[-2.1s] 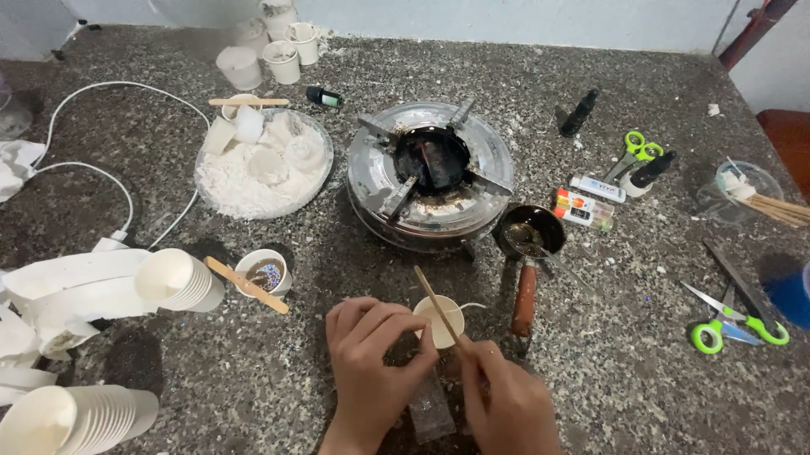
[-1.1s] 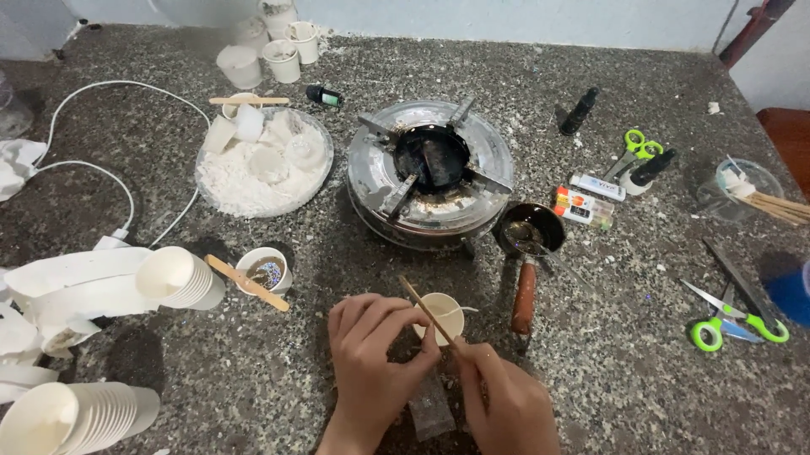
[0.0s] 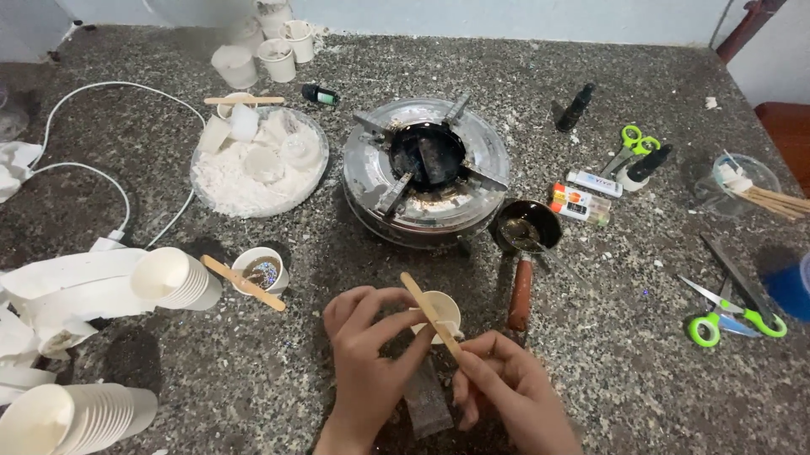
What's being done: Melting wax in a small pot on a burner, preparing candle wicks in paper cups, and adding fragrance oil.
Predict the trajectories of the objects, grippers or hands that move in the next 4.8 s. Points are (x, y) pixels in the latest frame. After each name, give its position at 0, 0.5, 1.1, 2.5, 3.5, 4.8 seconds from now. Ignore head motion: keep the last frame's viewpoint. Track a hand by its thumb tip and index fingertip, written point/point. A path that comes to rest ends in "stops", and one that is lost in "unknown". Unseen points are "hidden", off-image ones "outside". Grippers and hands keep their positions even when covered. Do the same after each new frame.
small pot with wooden handle: (525, 246) (525, 246) (525, 246) (525, 246) (550, 293) (491, 307)
small metal spoon: (534, 248) (534, 248) (534, 248) (534, 248) (573, 290) hidden
left hand: (440, 323)/(432, 314) (433, 320)/(429, 314) (397, 322)/(401, 301) (398, 320)/(404, 296) (575, 309)/(602, 264) (451, 284)/(450, 268)
right hand: (460, 351)/(456, 359) (464, 353)/(459, 360) (452, 347)/(451, 348) (471, 370)/(469, 358) (557, 353)/(535, 360) (523, 398)/(522, 366)

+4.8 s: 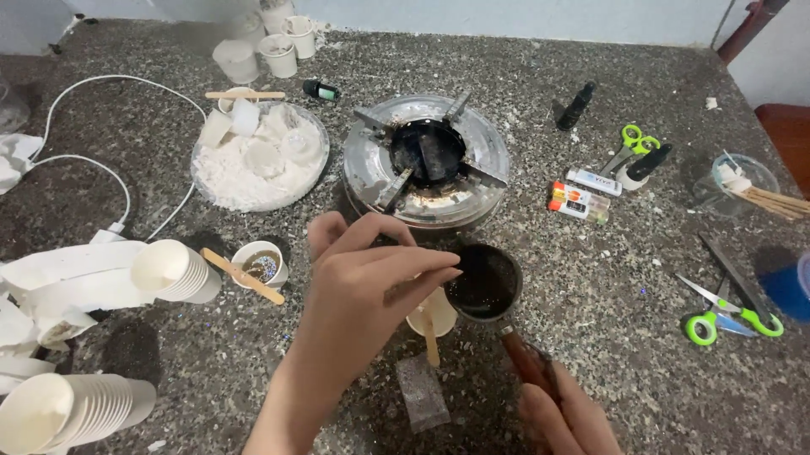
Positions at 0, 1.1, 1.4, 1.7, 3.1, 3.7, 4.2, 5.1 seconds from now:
small pot with wooden handle: (491, 301) (475, 299) (472, 303) (466, 306) (496, 298) (540, 274) (551, 238) (555, 233)
small metal spoon: hidden (422, 292) (412, 307) (410, 311) (453, 300) (497, 257) (508, 225) (525, 238)
left hand: (452, 276)/(451, 260) (406, 297)/(407, 294) (391, 308)/(397, 307) (382, 314)/(389, 313) (434, 296)/(421, 298) (382, 291)/(395, 264) (438, 346)/(408, 305) (403, 336)/(379, 296)
right hand: (522, 392)/(520, 361) (505, 393)/(519, 382) (492, 392)/(510, 369) (493, 394)/(510, 366) (532, 377)/(509, 374) (574, 338)/(539, 339) (582, 284)/(548, 288) (591, 282)/(581, 290)

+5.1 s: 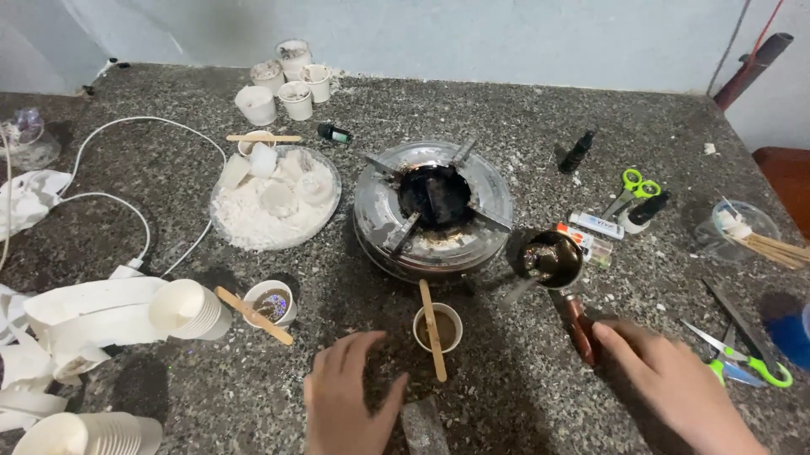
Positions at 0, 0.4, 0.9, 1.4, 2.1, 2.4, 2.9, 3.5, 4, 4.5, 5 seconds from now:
small clear bag of glitter: (424, 427) (424, 427) (424, 427) (425, 425) (486, 376) (470, 313) (451, 314) (443, 317) (454, 319) (549, 331) (657, 332)
left hand: (408, 376)/(385, 334) (330, 398)/(331, 382) (359, 406)/(361, 397) (422, 426)/(403, 405) (453, 444)/(441, 427) (425, 437)/(430, 446) (422, 439)/(425, 436) (414, 437)/(426, 436) (412, 435)/(425, 434) (407, 434)/(420, 430) (406, 429)/(419, 423)
right hand: (595, 327)/(586, 333) (619, 329)/(615, 331) (634, 337)/(625, 376) (496, 423)/(501, 441) (489, 362)/(469, 367) (470, 318)/(462, 304) (458, 319)/(461, 307) (448, 316)/(481, 332) (462, 315)/(465, 320) (557, 326)/(551, 314) (683, 329)/(688, 324)

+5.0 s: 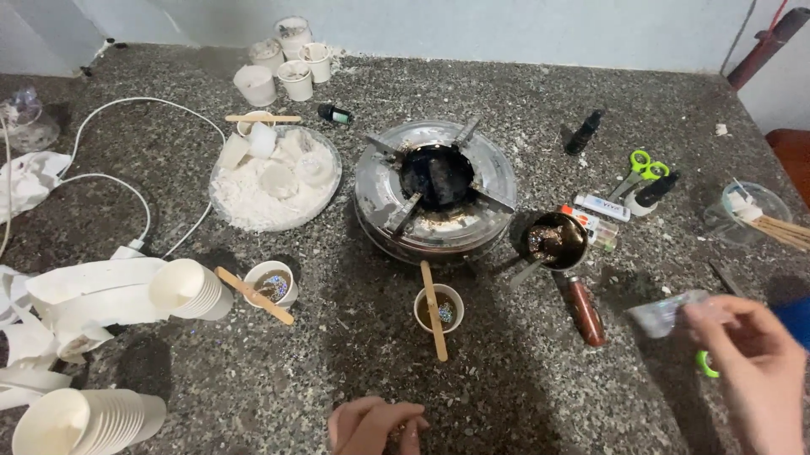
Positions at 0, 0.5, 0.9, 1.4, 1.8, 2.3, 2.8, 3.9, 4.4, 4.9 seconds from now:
small clear bag of glitter: (666, 312) (708, 297) stops
dark glass bottle with white label: (644, 200) (644, 200) (644, 200) (667, 189) (518, 399) (492, 442) (478, 449) (466, 454) (450, 422) (424, 406)
black dropper cap: (667, 182) (667, 182) (667, 182) (706, 174) (564, 368) (529, 416) (517, 427) (509, 431) (484, 391) (491, 301)
left hand: (408, 412)/(421, 406) (409, 405)/(423, 401) (406, 408)/(421, 402) (408, 414)/(420, 405) (486, 424)/(485, 383) (506, 445)/(491, 406) outside/(514, 433) outside/(489, 422) (476, 427)/(464, 403) (438, 403)/(430, 388)
right hand: (689, 313)/(695, 309) (744, 284)/(766, 266) (697, 216)/(705, 190) (690, 181)/(708, 170) (559, 385)/(540, 357) (529, 396)/(556, 413) (527, 401)/(532, 417) (517, 417)/(522, 420) (495, 383)/(492, 377) (508, 309)/(491, 294)

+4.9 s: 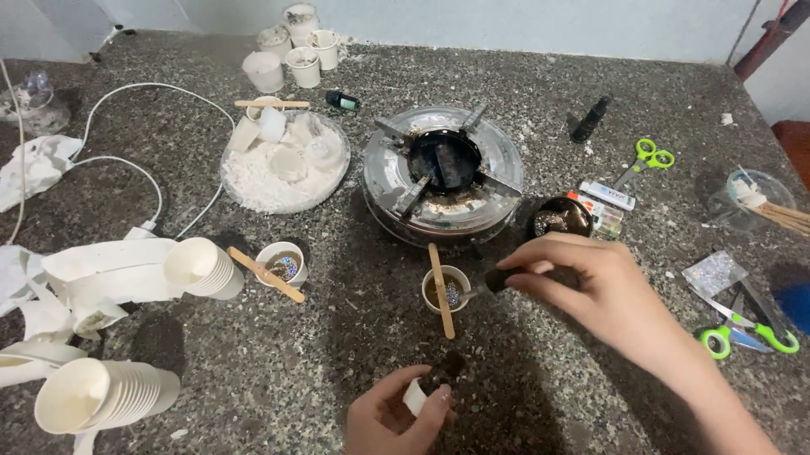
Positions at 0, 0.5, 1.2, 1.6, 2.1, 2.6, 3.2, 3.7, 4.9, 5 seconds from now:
dark glass bottle with white label: (430, 385) (428, 387) (427, 389) (424, 388) (425, 385) (446, 394) (463, 409) (462, 408) (401, 374) (403, 376)
black dropper cap: (500, 278) (481, 275) (479, 276) (481, 274) (508, 287) (501, 348) (505, 379) (502, 382) (464, 274) (454, 273)
left hand: (444, 384)/(436, 370) (447, 387)/(437, 370) (445, 389)/(435, 371) (444, 390)/(433, 370) (443, 387)/(434, 369) (467, 399)/(456, 378) (487, 414)/(480, 388) (488, 414)/(477, 385) (421, 376)/(407, 354) (422, 378)/(410, 357)
right hand: (515, 290)/(498, 275) (491, 281)/(483, 270) (491, 282)/(486, 276) (496, 278)/(488, 271) (524, 286)/(511, 280) (513, 344)/(499, 337) (502, 388)/(504, 373) (514, 380)/(509, 370) (475, 272)/(479, 246) (460, 274)/(467, 252)

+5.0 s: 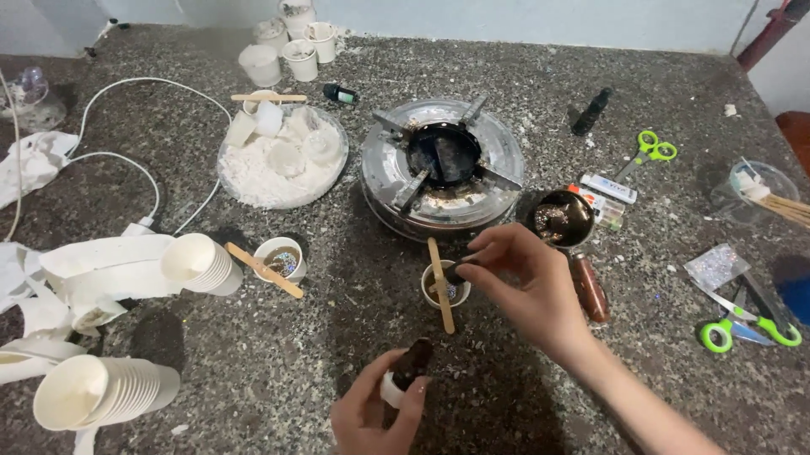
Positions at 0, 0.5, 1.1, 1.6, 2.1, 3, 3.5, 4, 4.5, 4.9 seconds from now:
dark glass bottle with white label: (405, 374) (406, 378) (407, 379) (408, 378) (412, 379) (430, 388) (404, 370) (406, 373) (410, 372) (416, 377)
black dropper cap: (457, 272) (460, 273) (460, 273) (451, 269) (470, 315) (458, 357) (468, 266) (455, 266) (470, 289) (480, 320)
left hand: (425, 377)/(413, 355) (423, 378)/(412, 358) (424, 378)/(414, 356) (426, 378)/(416, 356) (429, 378)/(417, 355) (446, 389)/(439, 366) (423, 374)/(409, 353) (424, 374)/(409, 353) (426, 377)/(411, 353) (434, 379)/(421, 354)
right hand: (463, 272)/(470, 250) (467, 273)/(492, 270) (466, 275)/(493, 257) (457, 269)/(482, 255) (477, 312)/(507, 280) (460, 351)/(484, 335) (477, 266)/(497, 236) (460, 267)/(483, 257) (479, 287)/(505, 257) (489, 312)/(516, 283)

